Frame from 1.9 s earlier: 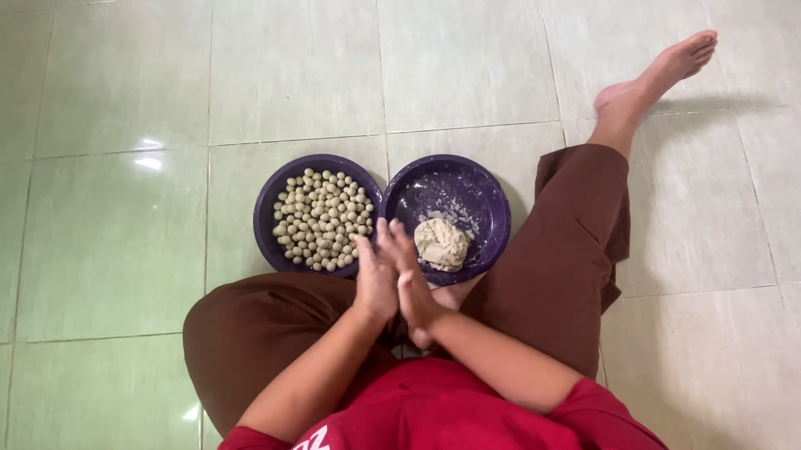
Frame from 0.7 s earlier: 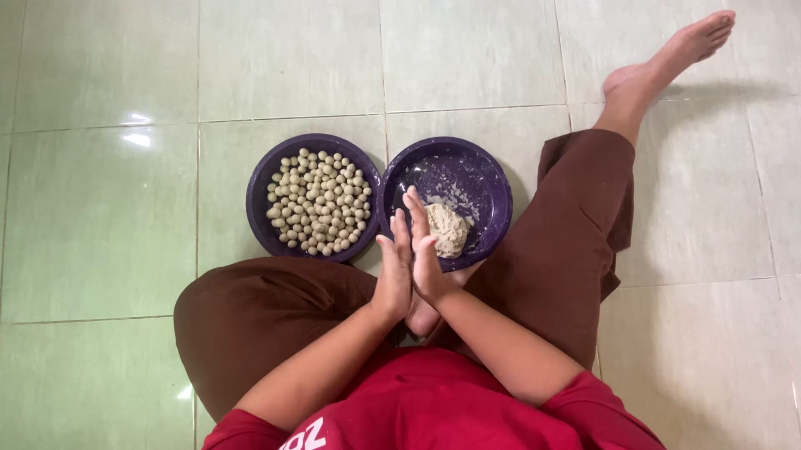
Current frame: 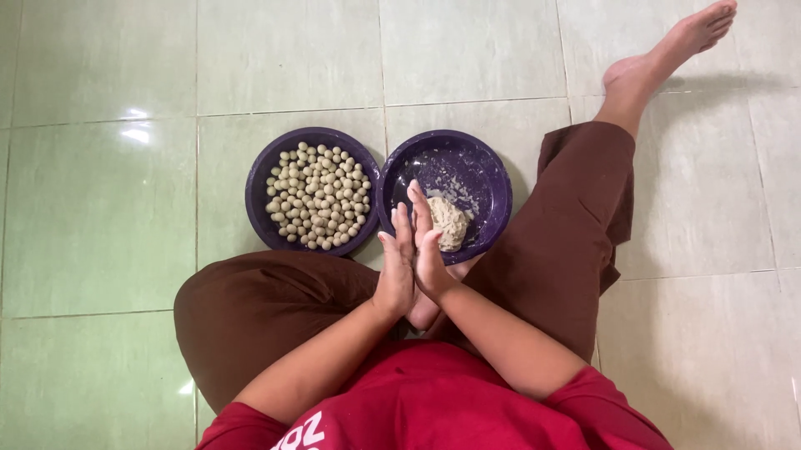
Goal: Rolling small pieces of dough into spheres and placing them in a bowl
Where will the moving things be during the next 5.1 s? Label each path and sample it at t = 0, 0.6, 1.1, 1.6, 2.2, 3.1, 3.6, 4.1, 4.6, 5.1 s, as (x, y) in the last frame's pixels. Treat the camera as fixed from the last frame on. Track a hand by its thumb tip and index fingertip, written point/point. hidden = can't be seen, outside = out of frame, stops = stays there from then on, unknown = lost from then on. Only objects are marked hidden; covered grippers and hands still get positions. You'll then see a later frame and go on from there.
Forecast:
left hand: (379, 221)/(397, 193) (368, 220)/(382, 201) (383, 223)/(400, 194) (375, 218)/(386, 194) (390, 226)/(401, 199) (383, 223)/(389, 192) (386, 229)/(396, 199) (388, 223)/(395, 196) (376, 221)/(386, 194) (388, 225)/(391, 200)
right hand: (442, 237)/(411, 188) (424, 240)/(396, 203) unknown

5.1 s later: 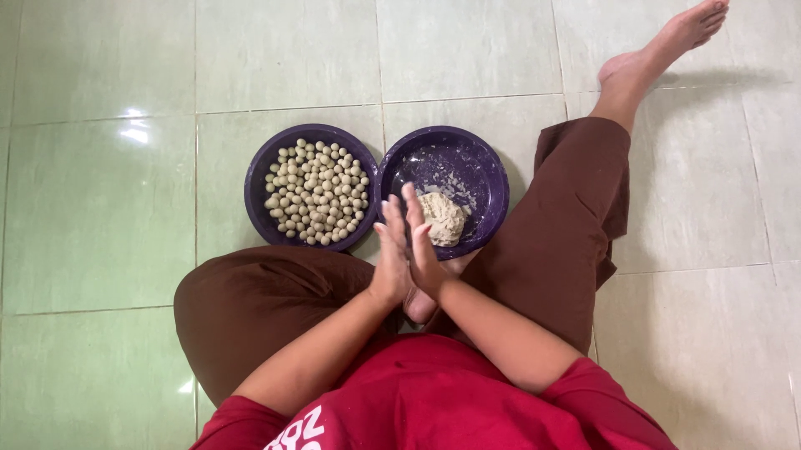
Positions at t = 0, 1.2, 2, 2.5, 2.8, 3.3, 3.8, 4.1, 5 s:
left hand: (386, 224)/(389, 199) (380, 217)/(393, 190) (372, 216)/(381, 194) (363, 192)/(389, 188) (368, 211)/(403, 211) (251, 201)/(275, 186) (313, 188)/(321, 192) (353, 193)/(359, 196) (372, 199)/(380, 201)

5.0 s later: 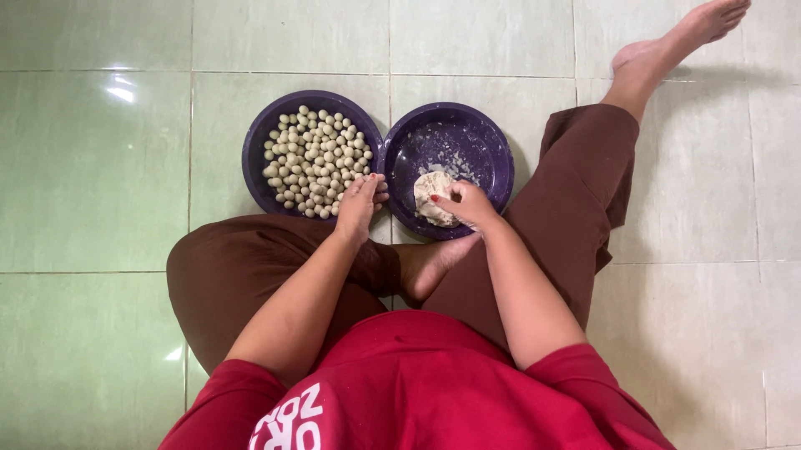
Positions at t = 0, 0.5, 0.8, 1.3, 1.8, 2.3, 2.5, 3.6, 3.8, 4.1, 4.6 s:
left hand: (375, 173)/(383, 176) (341, 167)/(389, 172) (352, 162)/(391, 164) (385, 181)/(418, 170) (385, 190)/(403, 177) (394, 187)/(400, 177) (395, 180)/(402, 172) (385, 179)/(393, 168) stops
right hand: (433, 200)/(441, 194) (393, 244)/(373, 222) (397, 228)/(387, 211) (416, 228)/(385, 185) (419, 231)/(394, 187) (417, 208)/(396, 172) (439, 199)/(413, 164) (426, 215)/(405, 175) (435, 201)/(410, 166) (434, 214)/(402, 173) (436, 212)/(405, 172)

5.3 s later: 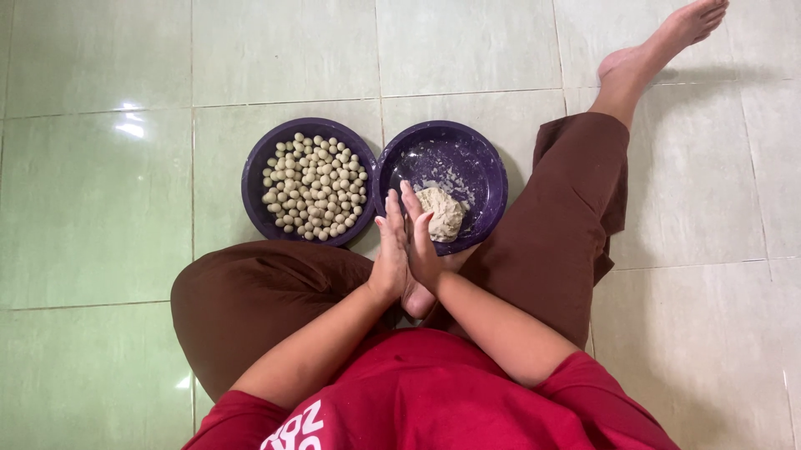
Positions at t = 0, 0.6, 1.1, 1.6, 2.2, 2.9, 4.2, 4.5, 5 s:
right hand: (430, 214)/(404, 184) (427, 228)/(398, 186) (424, 234)/(395, 194) (428, 226)/(399, 190) (421, 227)/(392, 189) unknown

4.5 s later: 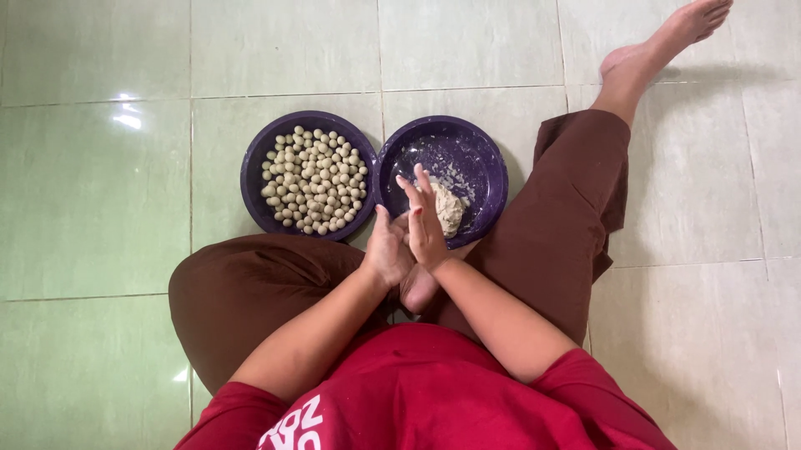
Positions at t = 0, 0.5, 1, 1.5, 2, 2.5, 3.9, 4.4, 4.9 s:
left hand: (383, 206)/(422, 212) (293, 183)/(314, 189) (243, 191)/(263, 175) (389, 208)/(395, 218) (402, 223)/(400, 226) (404, 224)/(402, 227) (392, 185)/(412, 199) (385, 185)/(412, 206) (374, 202)/(387, 187)
right hand: (416, 211)/(396, 179) (433, 184)/(423, 180) (458, 166)/(457, 159) (431, 224)/(431, 197) (415, 219)/(417, 208) (423, 219)/(431, 212) (416, 210)/(399, 178) (417, 230)/(395, 184) unknown

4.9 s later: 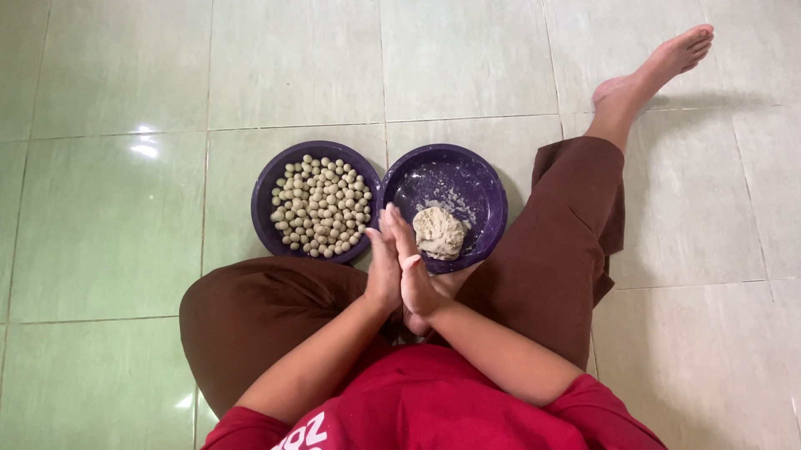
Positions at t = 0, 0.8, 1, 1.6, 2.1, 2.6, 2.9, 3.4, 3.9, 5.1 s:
left hand: (376, 224)/(389, 210) (372, 229)/(381, 207) (384, 232)/(391, 212) (370, 226)/(381, 206) (383, 230)/(392, 214) (388, 225)/(398, 205) (381, 227)/(394, 210) (385, 228)/(396, 213) (384, 223)/(397, 212) (395, 231)/(405, 229)

